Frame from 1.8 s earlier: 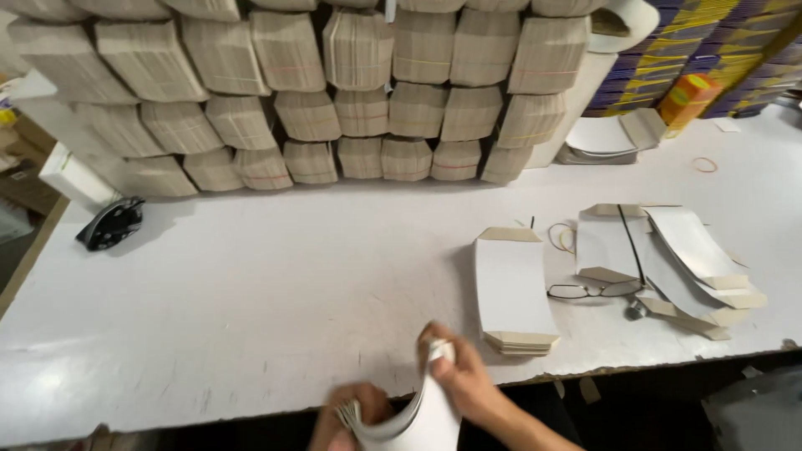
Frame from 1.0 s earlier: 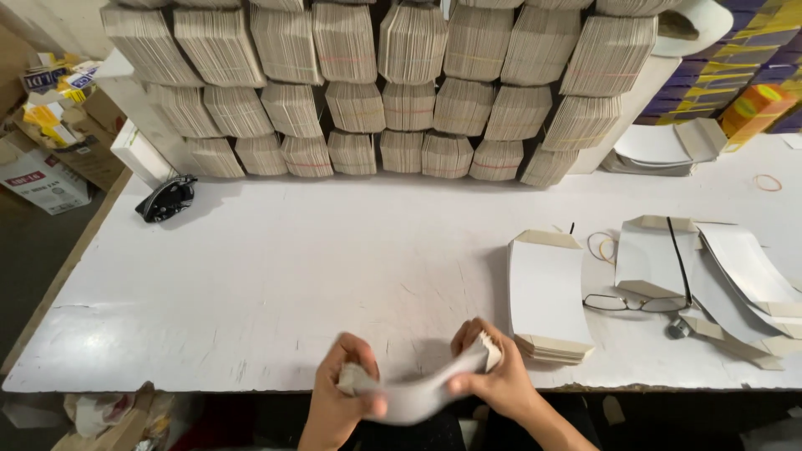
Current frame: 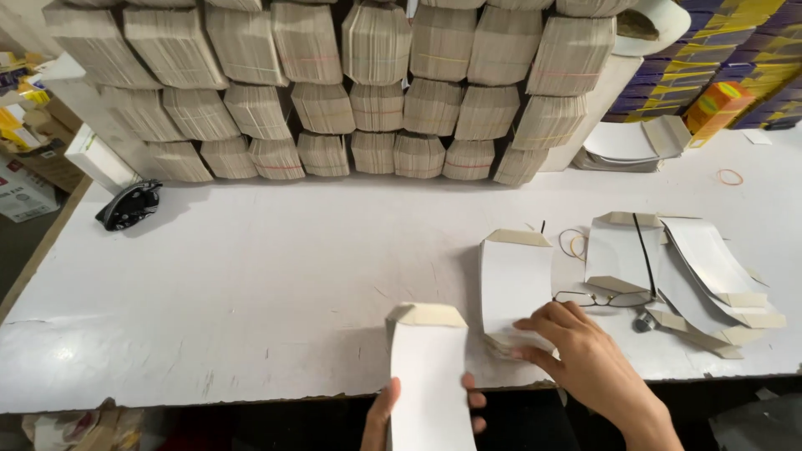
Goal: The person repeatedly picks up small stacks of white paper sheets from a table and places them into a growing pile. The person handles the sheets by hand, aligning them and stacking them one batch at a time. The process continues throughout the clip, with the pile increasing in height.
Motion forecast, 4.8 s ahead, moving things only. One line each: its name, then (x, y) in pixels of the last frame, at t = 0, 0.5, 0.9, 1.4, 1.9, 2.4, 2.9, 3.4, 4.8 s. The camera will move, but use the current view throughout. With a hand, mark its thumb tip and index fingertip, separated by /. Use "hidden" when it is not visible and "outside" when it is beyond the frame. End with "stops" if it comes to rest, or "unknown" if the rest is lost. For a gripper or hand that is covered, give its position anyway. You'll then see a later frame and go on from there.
thick stack of white paper sheets with tan flaps: (429, 380) (430, 362) (479, 390) (415, 366) (424, 370) (489, 395) (486, 399) (486, 399) (409, 363)
left hand: (395, 372)/(437, 350) (406, 361)/(440, 335) (468, 416)/(491, 378) (415, 371)/(431, 332) (395, 359)/(442, 346) (481, 430)/(493, 374) (476, 430)/(507, 402) (488, 430)/(493, 390) (394, 374)/(425, 324)
right hand: (509, 359)/(513, 324) (454, 432)/(474, 435) (475, 360)/(491, 308) (447, 448)/(457, 444) (491, 388)/(512, 380) (492, 350)/(522, 301) (476, 356)/(477, 332) (475, 345)/(485, 335) (439, 439)/(459, 440)

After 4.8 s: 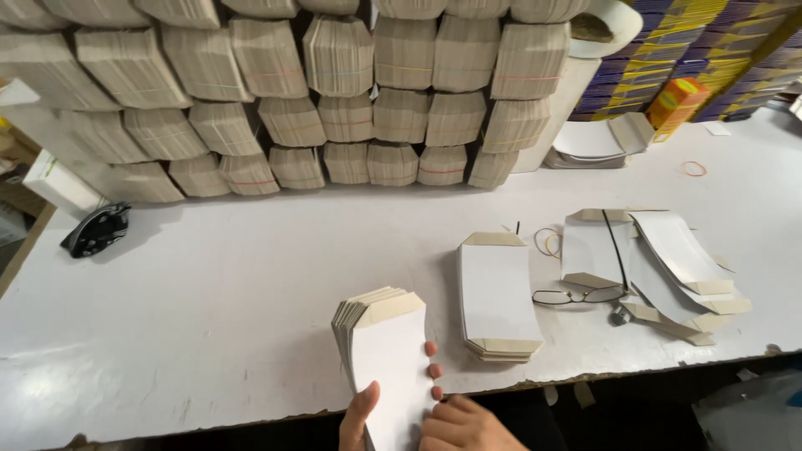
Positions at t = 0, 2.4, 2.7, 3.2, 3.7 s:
thick stack of white paper sheets with tan flaps: (388, 370) (446, 419) (450, 429) (446, 448) (444, 447)
left hand: (371, 382)/(403, 330) (449, 448)/(452, 402) outside/(472, 417) outside/(469, 433) outside/(464, 430)
right hand: (423, 444)/(442, 444) (445, 388)/(441, 323) (458, 396)/(443, 332) (471, 427)/(440, 356) (446, 414)/(426, 368)

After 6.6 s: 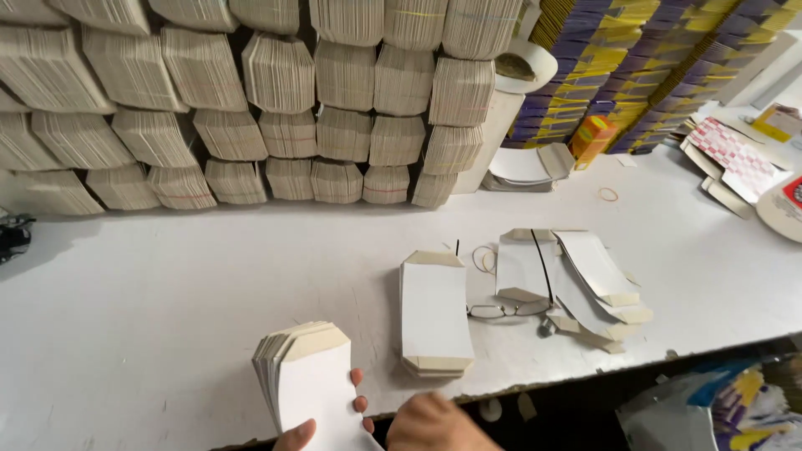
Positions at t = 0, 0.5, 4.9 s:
right hand: (399, 441)/(403, 429) (425, 402)/(443, 396) outside

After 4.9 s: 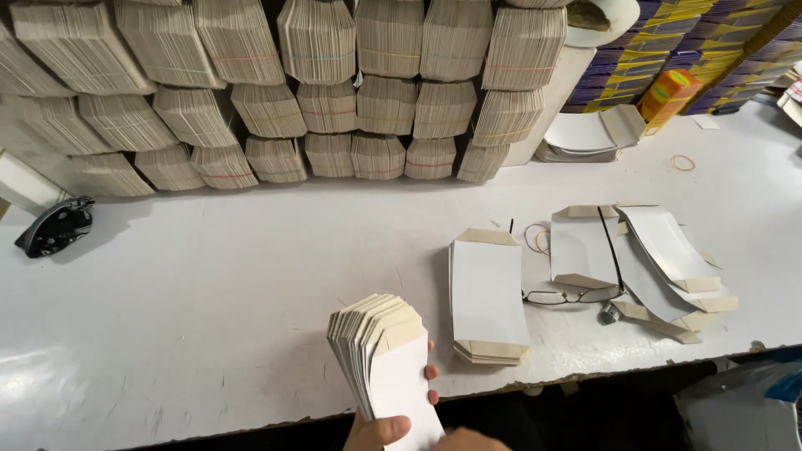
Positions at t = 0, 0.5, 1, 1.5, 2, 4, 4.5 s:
thick stack of white paper sheets with tan flaps: (391, 373) (392, 386) (401, 387) (399, 396) (414, 414) (365, 445) (331, 367)
thin batch of white paper sheets: hidden (500, 298) (407, 383) (403, 391) hidden hidden hidden
right hand: outside/(449, 444) (482, 389)/(496, 378) outside/(434, 425) outside (436, 380)/(440, 338) (403, 405)/(392, 359) (366, 408)/(387, 304)

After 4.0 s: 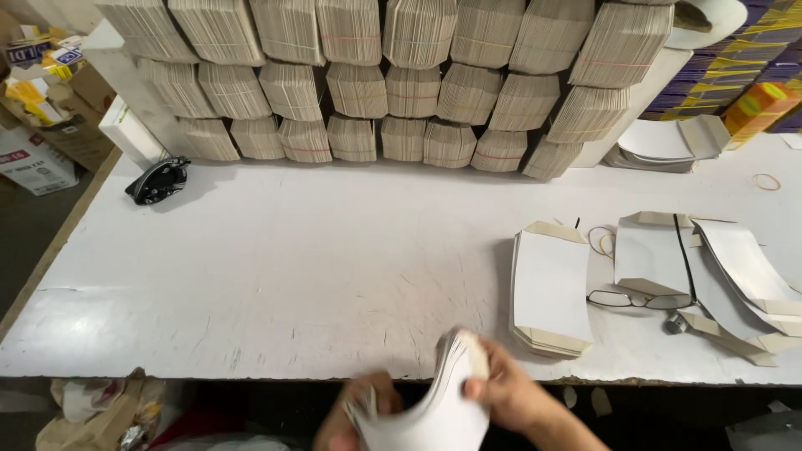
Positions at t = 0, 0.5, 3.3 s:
thick stack of white paper sheets with tan flaps: (426, 411) (400, 334) (374, 295)
left hand: (363, 434)/(374, 395) (378, 382)/(322, 295) (365, 330)/(352, 297)
right hand: (467, 379)/(452, 338) (429, 377)/(456, 283) (541, 363)/(545, 332)

